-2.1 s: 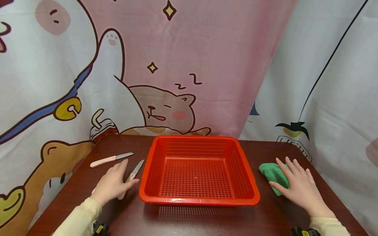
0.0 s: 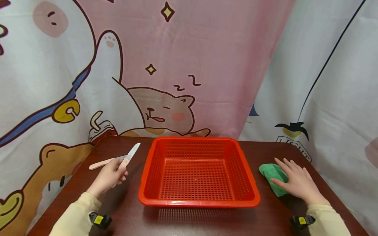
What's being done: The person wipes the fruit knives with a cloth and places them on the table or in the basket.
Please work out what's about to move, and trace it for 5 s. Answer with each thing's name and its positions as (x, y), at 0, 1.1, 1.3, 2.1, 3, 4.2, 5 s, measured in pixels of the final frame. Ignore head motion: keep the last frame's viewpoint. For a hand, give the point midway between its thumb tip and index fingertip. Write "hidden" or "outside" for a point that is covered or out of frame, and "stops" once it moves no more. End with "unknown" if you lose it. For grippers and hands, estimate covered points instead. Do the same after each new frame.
fruit knife with pale handle: (126, 161) (135, 151) (141, 150) (163, 151) (185, 154) (192, 159) (189, 160)
green cloth: (276, 176) (276, 178) (276, 180) (277, 163) (214, 155) (208, 153) (219, 145)
left hand: (129, 167) (141, 156) (147, 155) (169, 155) (192, 159) (198, 164) (196, 164)
right hand: (277, 170) (277, 178) (277, 178) (278, 160) (219, 154) (214, 152) (224, 143)

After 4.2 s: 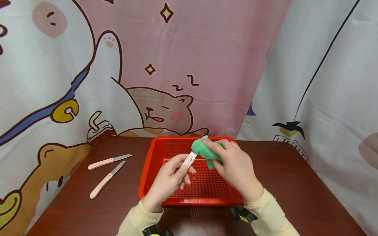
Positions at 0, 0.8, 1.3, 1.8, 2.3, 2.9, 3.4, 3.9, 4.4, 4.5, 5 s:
fruit knife with pale handle: (191, 157) (188, 158) (184, 155) (183, 156) (181, 161) (186, 158) (186, 160) (186, 159) (184, 157) stops
green cloth: (207, 151) (217, 144) (224, 142) (203, 153) (196, 159) (203, 153) (213, 147) (221, 144) (217, 146) (214, 148) (200, 157)
left hand: (197, 163) (195, 163) (190, 160) (189, 160) (190, 161) (192, 162) (194, 164) (193, 163) stops
right hand: (212, 150) (222, 142) (227, 140) (208, 152) (198, 160) (207, 152) (216, 146) (224, 143) (221, 145) (219, 146) (205, 155)

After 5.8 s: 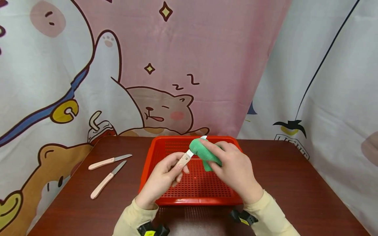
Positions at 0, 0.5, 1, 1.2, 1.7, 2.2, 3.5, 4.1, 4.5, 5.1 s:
fruit knife with pale handle: (186, 158) (187, 159) (183, 159) (181, 156) (180, 150) (183, 149) (188, 154) (189, 154) (187, 154) (185, 151)
green cloth: (205, 152) (219, 146) (232, 150) (233, 151) (233, 153) (232, 154) (203, 154) (220, 149) (227, 147) (225, 149)
left hand: (192, 162) (192, 163) (187, 161) (186, 159) (185, 153) (185, 153) (189, 153) (191, 155) (190, 155) (188, 152)
right hand: (210, 151) (222, 145) (232, 145) (234, 146) (235, 147) (233, 148) (208, 153) (222, 145) (229, 143) (227, 144)

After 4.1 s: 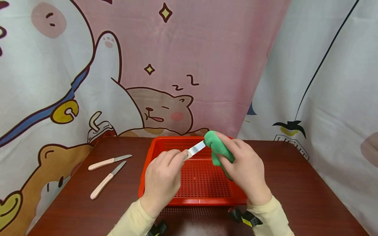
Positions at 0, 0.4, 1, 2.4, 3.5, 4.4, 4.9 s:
green cloth: (219, 149) (226, 147) (224, 149) (202, 155) (222, 150) (233, 149) (218, 154)
right hand: (221, 145) (228, 143) (227, 145) (206, 154) (224, 144) (235, 142) (221, 150)

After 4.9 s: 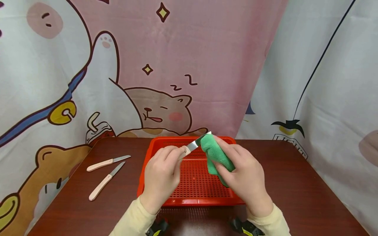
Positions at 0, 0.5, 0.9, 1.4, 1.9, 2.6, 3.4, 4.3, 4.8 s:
fruit knife with pale handle: (187, 150) (187, 155) (187, 156) (189, 155) (189, 157) (189, 148) (197, 142) (196, 156) (195, 160)
green cloth: (217, 154) (202, 158) (203, 158) (212, 155) (224, 154) (257, 151) (269, 153) stops
left hand: (188, 153) (192, 155) (192, 157) (193, 157) (191, 160) (189, 152) (200, 145) (201, 159) (200, 161)
right hand: (219, 150) (206, 156) (206, 156) (214, 152) (226, 148) (261, 143) (274, 142) stops

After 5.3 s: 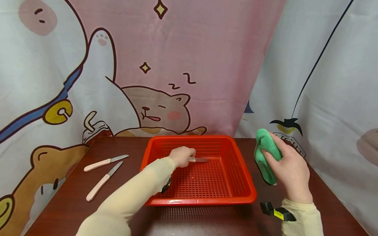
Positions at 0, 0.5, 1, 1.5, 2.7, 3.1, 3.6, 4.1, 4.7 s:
left hand: (196, 161) (198, 160) (200, 151) (193, 136) (126, 152) (119, 167) (112, 177) (108, 182) (108, 182)

